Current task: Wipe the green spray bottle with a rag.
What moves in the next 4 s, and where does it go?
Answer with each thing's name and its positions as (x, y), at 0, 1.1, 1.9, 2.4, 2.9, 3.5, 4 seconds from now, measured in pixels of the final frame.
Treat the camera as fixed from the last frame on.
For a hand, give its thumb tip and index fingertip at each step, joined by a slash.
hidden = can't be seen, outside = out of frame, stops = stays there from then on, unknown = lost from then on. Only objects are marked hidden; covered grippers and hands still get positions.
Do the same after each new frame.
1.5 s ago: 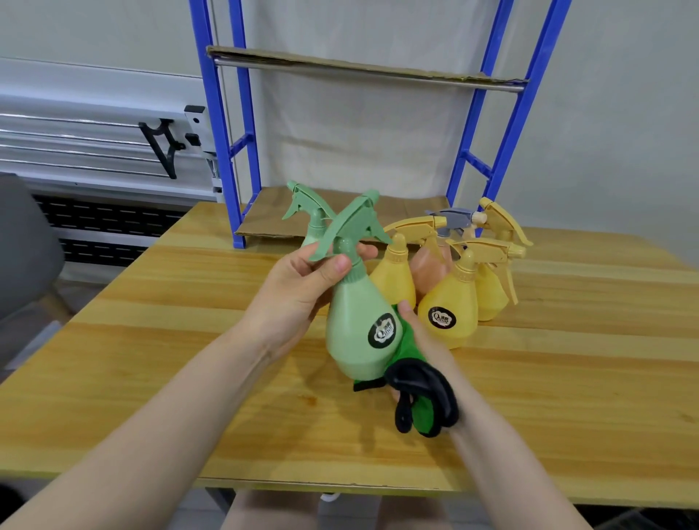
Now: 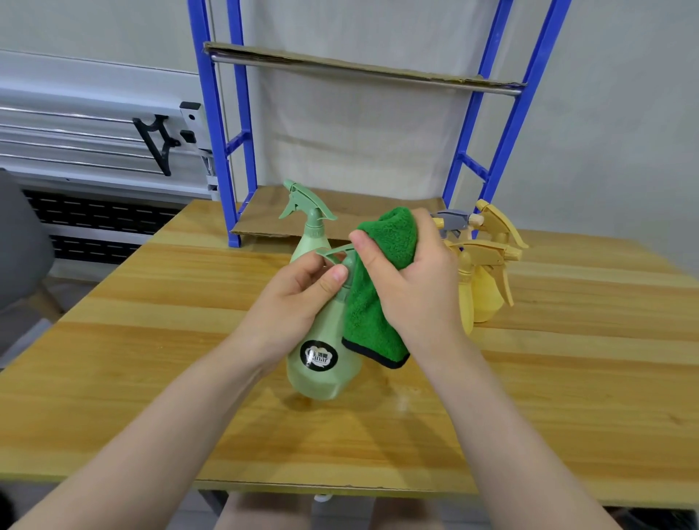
light green spray bottle: (333, 322) (328, 340) (331, 318) (340, 331) (330, 326) (339, 333) (344, 339)
green rag with black trim: (378, 286) (377, 311) (394, 305) (385, 315) (385, 317) (395, 321) (408, 322)
left hand: (344, 269)/(346, 285) (338, 271)/(355, 285) (333, 254)/(347, 266) (343, 265)/(360, 265) (334, 249)/(351, 263) (343, 270)/(357, 285) (351, 313)/(356, 294)
right hand: (351, 225)/(378, 229) (379, 232)/(372, 254) (434, 238)/(394, 246) (366, 270)/(397, 252) (375, 282)/(397, 262) (387, 295)/(397, 279) (418, 284)/(406, 273)

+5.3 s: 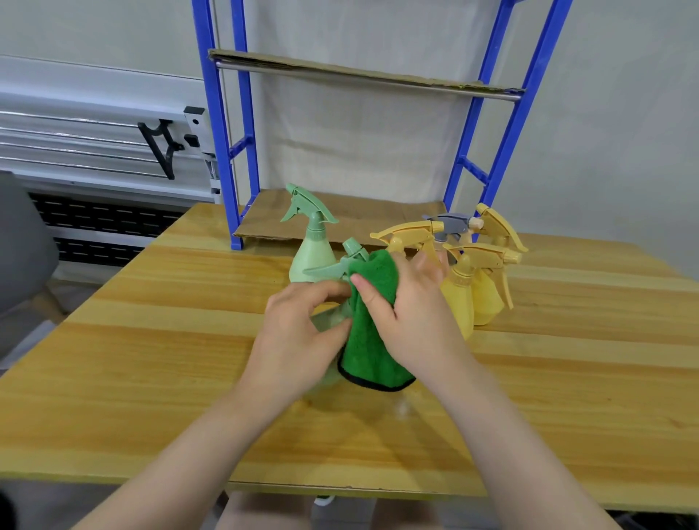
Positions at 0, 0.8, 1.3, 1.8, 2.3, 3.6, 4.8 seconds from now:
light green spray bottle: (333, 320) (340, 337) (353, 314) (392, 320) (417, 316) (395, 338) (386, 323)
green rag with black trim: (371, 326) (394, 334) (353, 344) (389, 344) (413, 338) (343, 400) (330, 369)
left hand: (350, 317)/(360, 293) (354, 311)/(348, 284) (341, 295)/(356, 279) (360, 316)/(379, 287) (407, 311)/(414, 280) (305, 308)/(309, 291) (315, 234)/(312, 230)
right hand: (355, 272)/(374, 260) (390, 262)/(392, 309) (341, 297)/(339, 284) (379, 296)/(391, 283) (408, 304)/(410, 277) (339, 354)/(349, 340) (320, 321)/(343, 310)

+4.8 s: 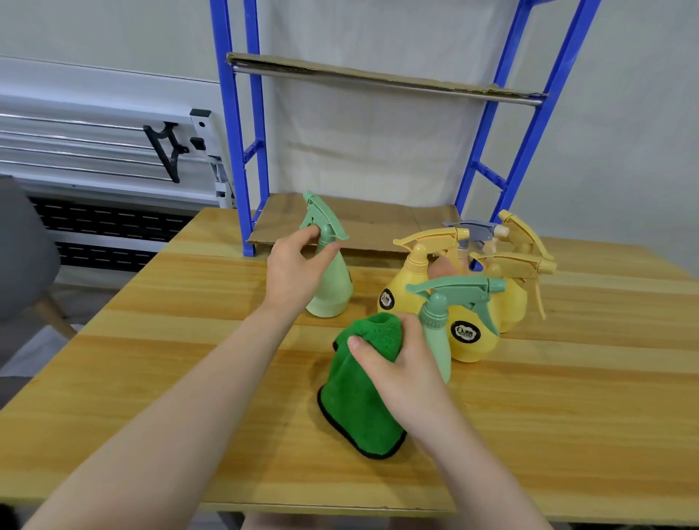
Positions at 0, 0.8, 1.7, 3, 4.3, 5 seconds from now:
light green spray bottle: (328, 266) (292, 309) (301, 322) (335, 335) (330, 341) (324, 340)
green rag with black trim: (363, 385) (338, 362) (303, 366) (328, 368) (328, 380) (316, 370)
left hand: (337, 242)/(332, 238) (292, 277)/(309, 264) (299, 276)/(322, 272) (328, 303)/(347, 285) (325, 267)/(342, 272) (341, 293)/(335, 263)
right hand: (351, 335)/(373, 323) (339, 318)/(341, 318) (271, 344)/(307, 294) (312, 314)/(322, 291) (298, 318)/(306, 292) (297, 323)/(327, 299)

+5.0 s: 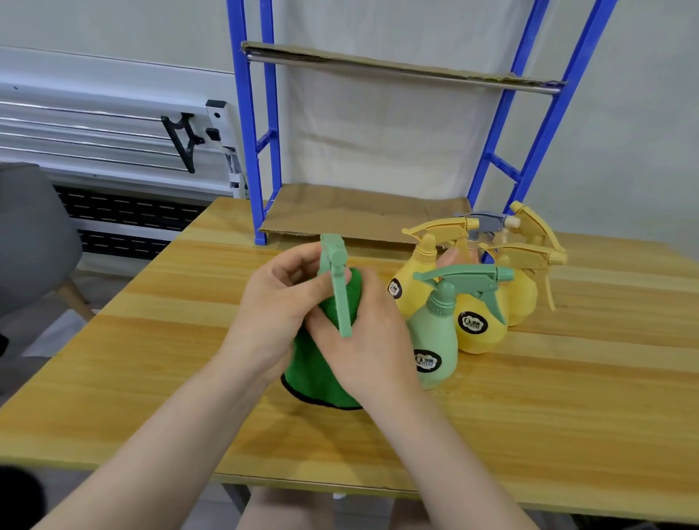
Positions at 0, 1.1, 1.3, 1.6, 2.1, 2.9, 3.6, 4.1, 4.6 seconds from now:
light green spray bottle: (330, 322) (322, 334) (330, 344) (333, 330) (299, 302) (324, 333) (339, 312) (306, 294) (308, 291)
green rag with black trim: (322, 352) (324, 371) (327, 380) (323, 367) (317, 384) (324, 380) (330, 348) (331, 384) (312, 376)
left hand: (347, 277)/(343, 249) (332, 275)/(347, 263) (336, 288)/(347, 278) (334, 291)/(348, 280) (271, 248)/(288, 241) (331, 279)/(350, 285) (356, 291)/(347, 272) (284, 247)/(293, 242) (308, 253)/(319, 240)
right hand: (304, 305)/(334, 284) (299, 316)/(300, 294) (308, 321)/(313, 301) (311, 307)/(325, 290) (291, 366)/(335, 304) (302, 319)/(307, 298) (316, 319)/(349, 284) (299, 377)/(352, 302) (298, 339)/(330, 289)

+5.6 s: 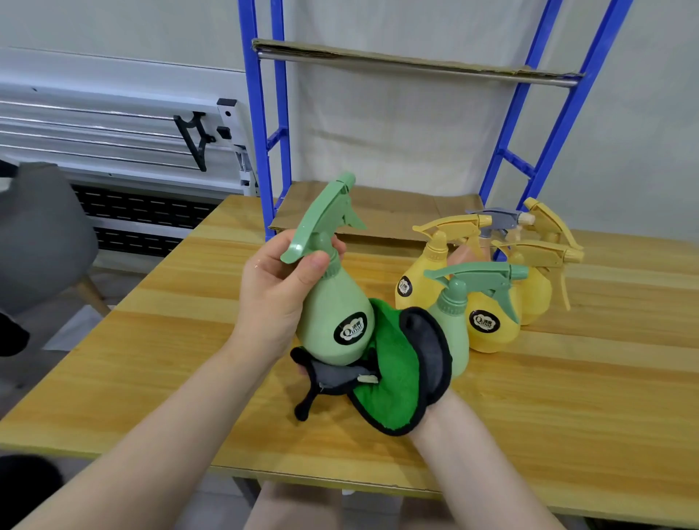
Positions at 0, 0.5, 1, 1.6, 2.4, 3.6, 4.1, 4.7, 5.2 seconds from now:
light green spray bottle: (330, 290) (326, 303) (310, 307) (310, 330) (314, 335) (314, 338) stops
green rag with black trim: (358, 370) (371, 369) (364, 363) (356, 281) (352, 315) (342, 310) (336, 298) (347, 336) (358, 337)
left hand: (333, 247)/(336, 237) (325, 268)/(333, 253) (310, 270)/(316, 250) (305, 277)/(324, 281) (319, 294)/(318, 268) (314, 289)/(317, 275) (314, 287)/(317, 276) (318, 292)/(318, 273) (318, 294)/(312, 277)

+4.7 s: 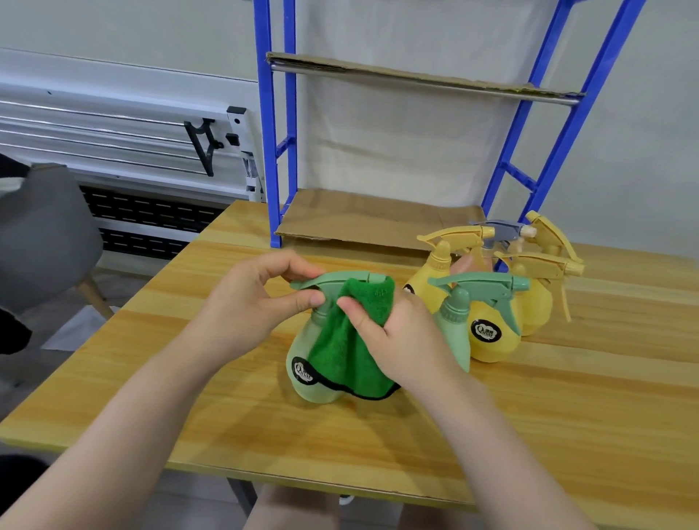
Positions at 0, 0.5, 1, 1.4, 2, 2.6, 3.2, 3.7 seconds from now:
light green spray bottle: (317, 342) (318, 344) (309, 341) (306, 342) (329, 340) stops
green rag with black trim: (352, 341) (361, 342) (356, 326) (367, 326) (378, 310) (365, 324) (326, 287) (347, 311)
left hand: (326, 296)/(326, 278) (325, 299)/(319, 282) (311, 331)/(324, 303) (313, 335)/(323, 308) (335, 331)/(325, 313) (311, 278)/(317, 250) (302, 272)/(307, 261) (301, 274)/(309, 253)
right hand: (340, 293)/(345, 288) (356, 339)/(382, 311) (340, 297)/(336, 260) (345, 292)/(366, 277) (387, 246)/(377, 257) (347, 254)/(357, 252) (313, 300)/(350, 280) (325, 302)/(344, 276)

